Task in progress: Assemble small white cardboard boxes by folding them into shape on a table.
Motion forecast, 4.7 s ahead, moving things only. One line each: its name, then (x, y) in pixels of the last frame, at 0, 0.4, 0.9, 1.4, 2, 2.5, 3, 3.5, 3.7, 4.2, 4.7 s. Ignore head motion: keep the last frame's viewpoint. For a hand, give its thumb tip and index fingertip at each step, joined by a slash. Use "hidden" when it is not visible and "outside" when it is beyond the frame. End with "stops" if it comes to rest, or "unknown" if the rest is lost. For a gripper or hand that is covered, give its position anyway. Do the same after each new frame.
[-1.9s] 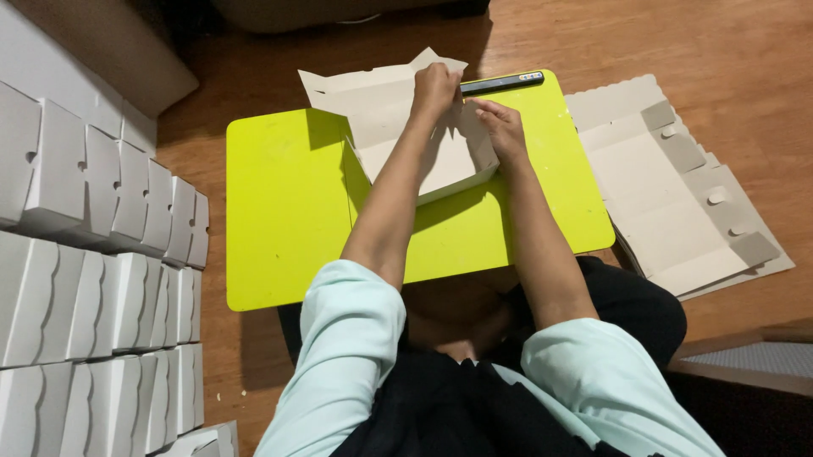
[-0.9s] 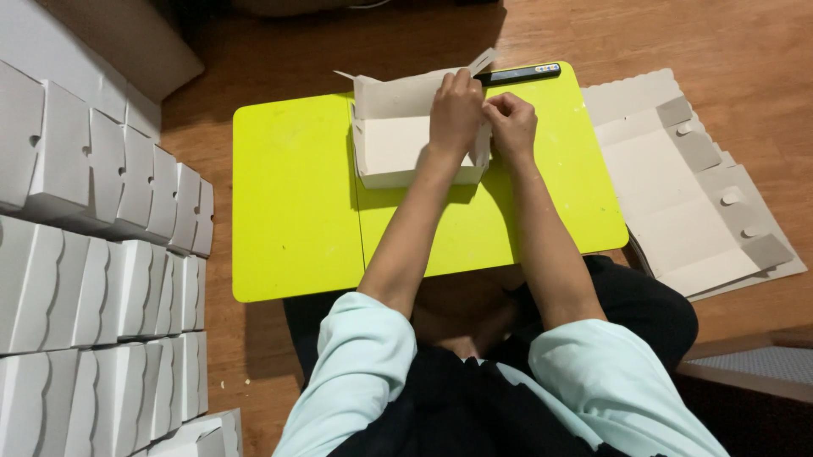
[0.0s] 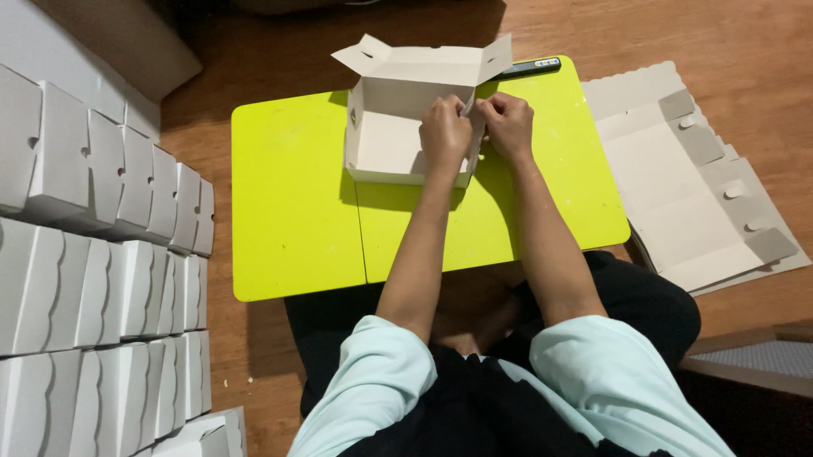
white cardboard box with hinged lid: (412, 117) (413, 117) (411, 116) (410, 116) (412, 116) (414, 115) (410, 117) (418, 124) (415, 126) (415, 122) (437, 118)
left hand: (459, 118)/(463, 118) (462, 121)/(468, 114) (462, 126)/(466, 117) (458, 126)/(461, 112) (469, 113)/(464, 109) (474, 117)/(466, 112) (468, 119)/(469, 103) (395, 90)/(401, 68) (315, 89)/(319, 86) (353, 131)/(350, 101) (373, 127)/(371, 107)
right hand: (482, 98)/(481, 113) (484, 97)/(482, 109) (478, 98)/(484, 102) (479, 100)/(485, 98) (473, 105)/(490, 94) (475, 114)/(488, 91) (473, 98)/(474, 102) (474, 107)/(473, 107) (473, 106)/(472, 107) (476, 92)/(478, 93) (352, 90)/(351, 90)

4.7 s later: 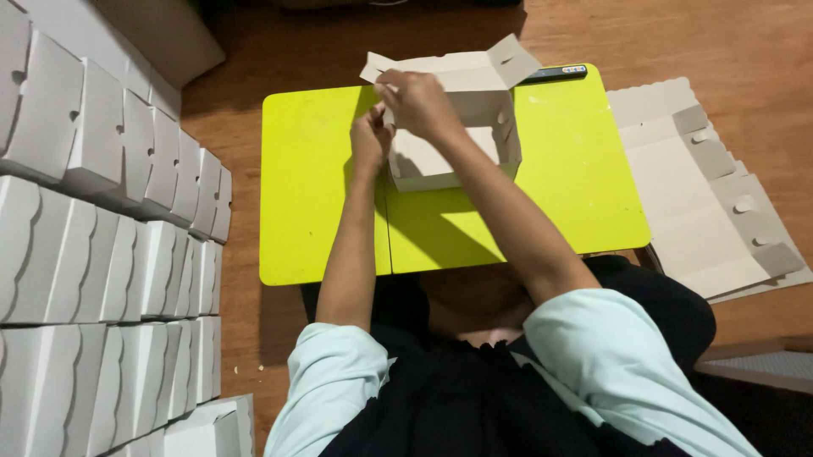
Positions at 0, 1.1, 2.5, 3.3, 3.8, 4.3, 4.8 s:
left hand: (392, 125)/(392, 105) (412, 126)/(401, 111) (410, 125)/(402, 111) (410, 125)/(399, 110) (410, 121)/(397, 106) (411, 124)/(399, 107) (407, 127)/(400, 111)
right hand: (378, 86)/(376, 87) (418, 128)/(404, 114) (420, 131)/(411, 120) (415, 125)/(413, 119) (418, 116)/(410, 115) (416, 123)/(409, 117) (413, 125)/(408, 119)

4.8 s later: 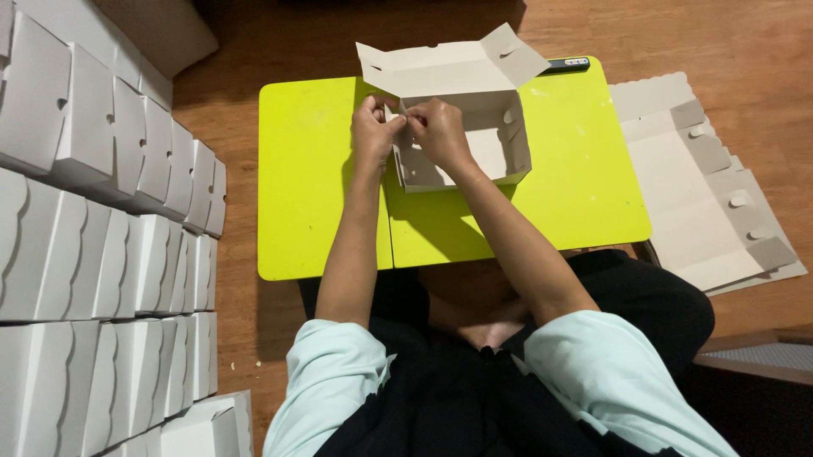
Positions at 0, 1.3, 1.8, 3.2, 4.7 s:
white cardboard box with hinged lid: (464, 114) (454, 112) (447, 102) (434, 102) (417, 88)
left hand: (406, 122)/(398, 106) (391, 120)/(390, 132) (385, 114)/(387, 128) (360, 96)/(363, 83) (560, 5)/(536, 12)
right hand: (412, 119)/(407, 113) (513, 66)/(505, 55) (528, 82)/(505, 78) (515, 99)/(511, 90) (497, 104)/(494, 88)

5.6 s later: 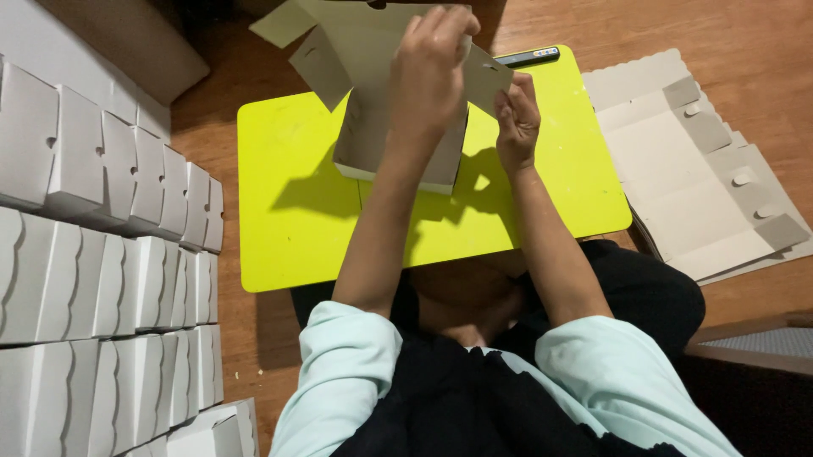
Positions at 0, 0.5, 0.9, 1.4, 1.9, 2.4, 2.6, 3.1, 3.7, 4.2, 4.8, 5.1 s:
white cardboard box with hinged lid: (385, 95) (389, 103) (389, 114) (393, 106) (395, 98) (394, 93) (394, 93) (393, 95) (392, 100) (391, 106) stops
left hand: (448, 47)/(471, 36) (447, 99)/(450, 99) (455, 106)/(455, 106) (451, 107)/(455, 103) (453, 106)/(450, 102) (450, 108)/(450, 102) (450, 109)/(450, 101) (453, 107)/(454, 96) (449, 107)/(448, 100) (464, 113)/(460, 101) (463, 120)/(456, 93) (460, 135)/(460, 90)
right hand: (502, 95)/(488, 91) (490, 99)/(489, 90) (470, 99)/(467, 90) (476, 96)/(473, 90) (467, 100)/(470, 98) (472, 102)/(470, 96) (471, 103)/(468, 94) (471, 101)/(467, 86) (465, 101)/(472, 99) (467, 103)/(471, 97) (463, 106)/(463, 99) (456, 110)/(463, 92)

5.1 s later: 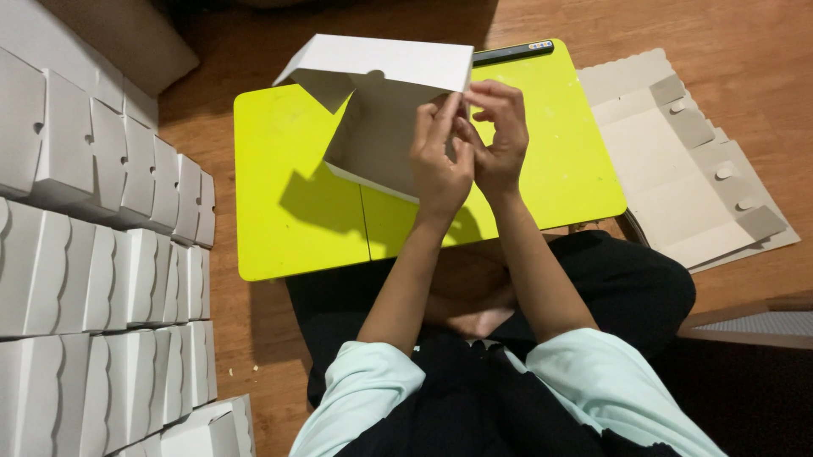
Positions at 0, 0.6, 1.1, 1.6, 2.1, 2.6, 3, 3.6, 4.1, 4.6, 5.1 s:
white cardboard box with hinged lid: (391, 110) (435, 133) (430, 112) (435, 100) (438, 103) (442, 99) (447, 102) (452, 100) (455, 96) (450, 90) (445, 90)
left hand: (457, 137)/(458, 92) (360, 150)/(315, 137) (353, 114)/(340, 82) (378, 110)/(353, 87) (363, 112)/(366, 92) (363, 122)/(357, 92) (359, 124)/(361, 115) (371, 127)/(376, 113) (389, 119)/(393, 123) (390, 113)/(389, 122) (388, 110)/(389, 114)
right hand: (455, 112)/(463, 94) (524, 78)/(523, 74) (514, 72)/(513, 39) (370, 137)/(382, 114) (387, 68)/(398, 91) (398, 104)/(398, 110) (382, 111)/(394, 110) (393, 115)/(403, 118) (409, 106)/(414, 121) (405, 110)/(402, 120) (402, 111)/(402, 110)

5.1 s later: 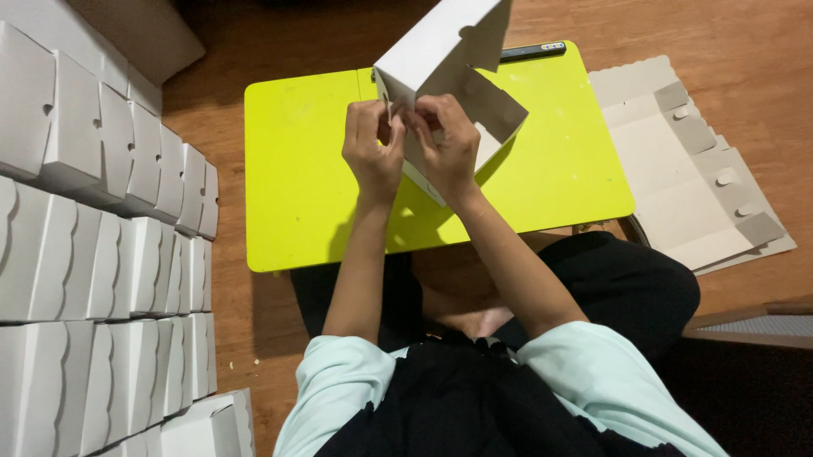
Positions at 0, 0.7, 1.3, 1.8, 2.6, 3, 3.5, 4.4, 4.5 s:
white cardboard box with hinged lid: (453, 91) (449, 88) (447, 88) (430, 94) (428, 105) (425, 101) (432, 116) (421, 121) (423, 122)
left hand: (396, 109)/(397, 113) (402, 115)/(406, 115) (391, 116)/(389, 103) (371, 94)/(344, 62) (345, 75)/(348, 66) (360, 99)/(355, 69) (358, 103)/(363, 87) (362, 93)/(364, 74) (374, 96)/(364, 68)
right hand: (410, 110)/(410, 109) (416, 111)/(415, 120) (404, 124)/(393, 113) (533, 64)/(532, 52) (483, 87)/(478, 96) (484, 83)/(480, 77) (489, 89)/(493, 94) (476, 99)/(479, 69) (475, 102)/(477, 70)

